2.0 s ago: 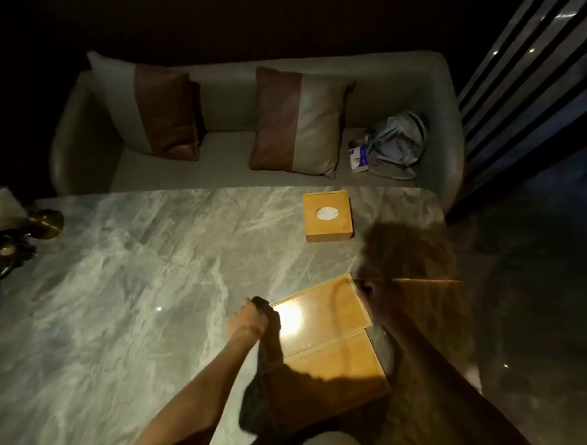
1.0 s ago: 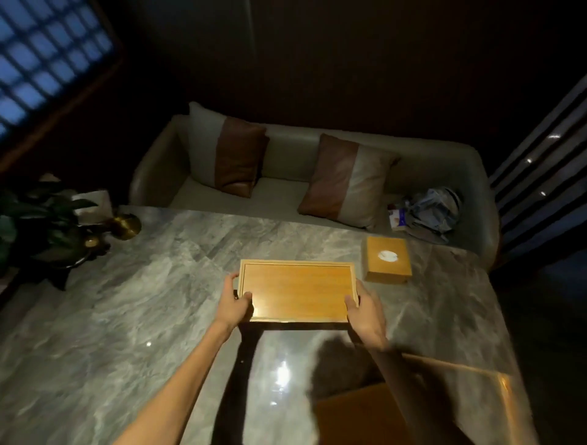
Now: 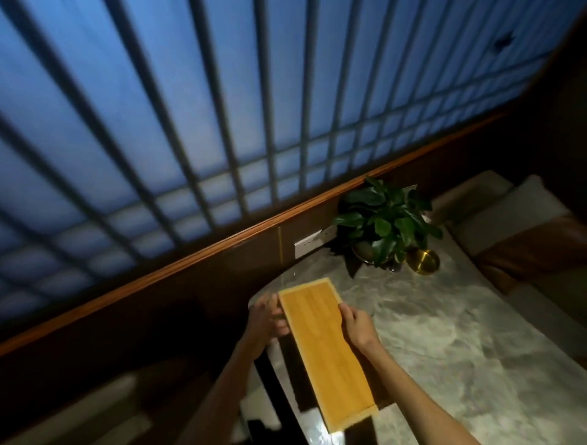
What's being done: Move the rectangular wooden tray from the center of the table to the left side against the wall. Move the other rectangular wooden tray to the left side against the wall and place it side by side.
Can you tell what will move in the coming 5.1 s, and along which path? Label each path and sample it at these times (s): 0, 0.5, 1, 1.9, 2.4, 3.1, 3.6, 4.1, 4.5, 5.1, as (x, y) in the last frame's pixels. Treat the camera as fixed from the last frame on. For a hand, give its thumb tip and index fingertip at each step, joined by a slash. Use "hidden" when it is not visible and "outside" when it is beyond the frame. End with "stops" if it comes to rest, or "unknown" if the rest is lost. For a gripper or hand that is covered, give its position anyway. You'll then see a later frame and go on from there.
rectangular wooden tray: (325, 351) (325, 314) (325, 313) (324, 282) (321, 275) stops
left hand: (279, 295)/(281, 300) (291, 321)/(278, 324) (290, 322)/(274, 319) (283, 282)/(278, 286) (280, 274)/(280, 284) (280, 272)/(280, 284) (296, 288)/(288, 277) (305, 314)/(301, 292) (321, 296)/(319, 284) outside
right hand: (342, 305)/(334, 319) (355, 310)/(346, 318) (354, 312)/(352, 318) (349, 282)/(352, 295) (345, 272)/(353, 279) (346, 272)/(351, 281) (331, 281)/(346, 273) (326, 298)/(334, 279) (359, 297)/(366, 287) outside

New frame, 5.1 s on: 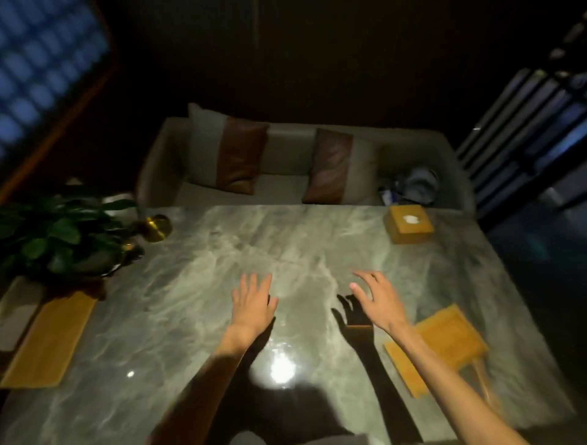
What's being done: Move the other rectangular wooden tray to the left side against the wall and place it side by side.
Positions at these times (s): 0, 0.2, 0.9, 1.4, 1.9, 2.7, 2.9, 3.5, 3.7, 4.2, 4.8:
rectangular wooden tray: (438, 349) (438, 349) (451, 347) (439, 350) (364, 334) (180, 372) (165, 371) (161, 337) (157, 340) (147, 332) (123, 327)
left hand: (276, 296)/(267, 272) (334, 300)/(324, 282) (402, 335)/(386, 331) (421, 379)/(410, 374) (338, 341)/(321, 328) (99, 392)/(104, 382) (80, 395)/(86, 389) (132, 394)/(137, 400) (116, 397)/(122, 407) (93, 383)/(93, 393) (65, 377)/(58, 382)
right hand: (353, 285)/(355, 276) (425, 297)/(423, 288) (499, 327)/(492, 328) (477, 335)/(474, 334) (413, 336)/(408, 330) (165, 336)/(167, 346) (158, 336)/(159, 346) (177, 328)/(183, 324) (171, 331)/(179, 329) (152, 334)/(160, 310) (130, 329)/(138, 300)

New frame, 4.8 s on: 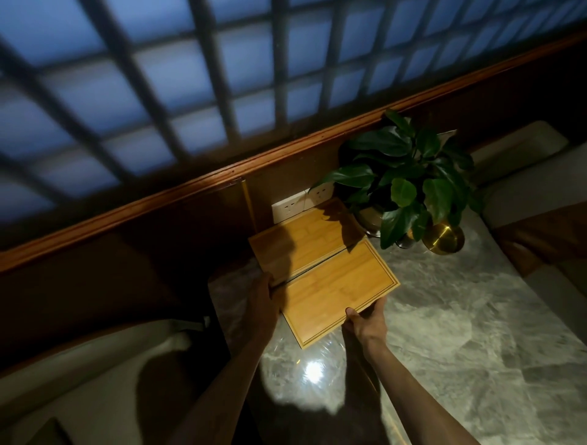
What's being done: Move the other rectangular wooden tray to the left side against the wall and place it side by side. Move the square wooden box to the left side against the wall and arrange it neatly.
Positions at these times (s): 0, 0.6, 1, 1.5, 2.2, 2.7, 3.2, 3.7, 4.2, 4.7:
left hand: (282, 289)/(274, 283) (280, 284)/(279, 283) (277, 283)/(277, 284) (280, 286)/(277, 277) (315, 353)/(306, 324) (353, 421)/(345, 400) outside outside outside outside

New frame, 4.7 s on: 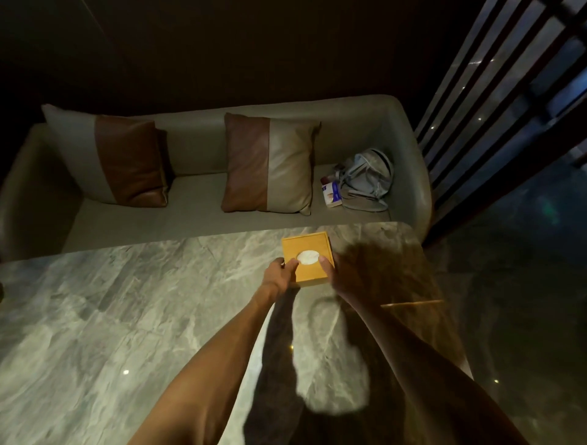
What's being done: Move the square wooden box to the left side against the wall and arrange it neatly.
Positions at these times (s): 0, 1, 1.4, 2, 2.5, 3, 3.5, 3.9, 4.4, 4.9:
square wooden tissue box: (308, 259) (244, 362) (116, 413) outside outside outside outside outside outside outside
left hand: (295, 261)/(289, 267) (205, 404)/(209, 382) outside outside outside outside outside outside outside outside

